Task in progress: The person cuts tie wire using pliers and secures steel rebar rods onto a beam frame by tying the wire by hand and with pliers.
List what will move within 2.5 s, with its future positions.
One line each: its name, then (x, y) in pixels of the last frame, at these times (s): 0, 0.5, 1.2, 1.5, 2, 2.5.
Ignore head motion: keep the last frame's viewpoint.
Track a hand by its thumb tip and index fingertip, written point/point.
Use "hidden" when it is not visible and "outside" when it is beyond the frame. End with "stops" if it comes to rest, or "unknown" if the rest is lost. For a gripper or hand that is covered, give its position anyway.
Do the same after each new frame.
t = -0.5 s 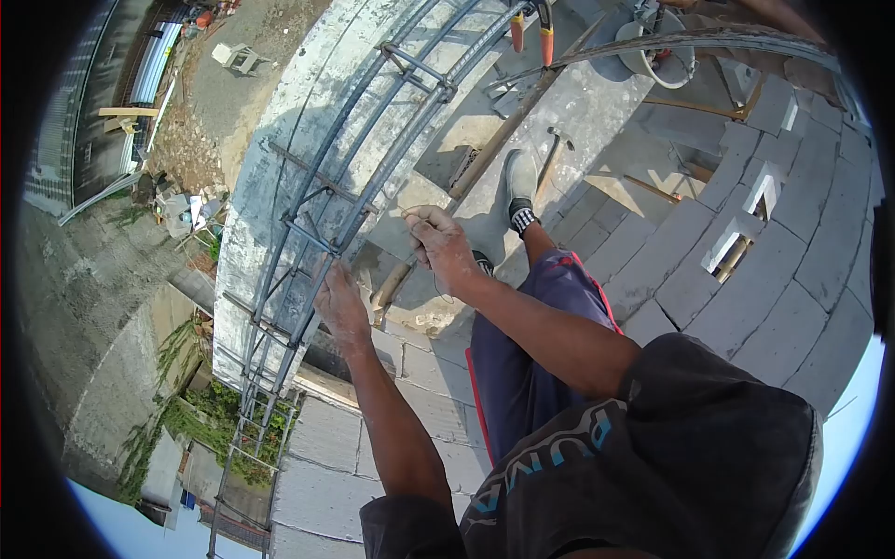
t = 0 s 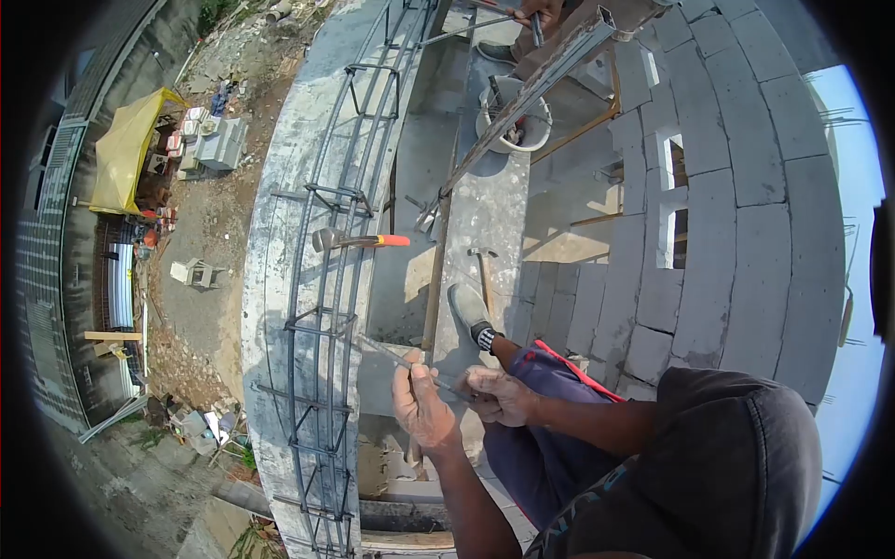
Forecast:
bundle of grey tie wires: (420, 372) (424, 149) (430, 72) (438, 65) (471, 52) (471, 52)
left hand: (414, 370)/(416, 355) (407, 286)/(367, 264) (459, 344)/(440, 336) (467, 347)/(449, 341) (465, 361)/(452, 358) (363, 450)/(349, 448)
right hand: (474, 377)/(466, 388) (467, 169)/(463, 171) (415, 56)/(416, 60) (422, 50)/(423, 53) (456, 129)/(449, 121) (410, 394)/(403, 392)

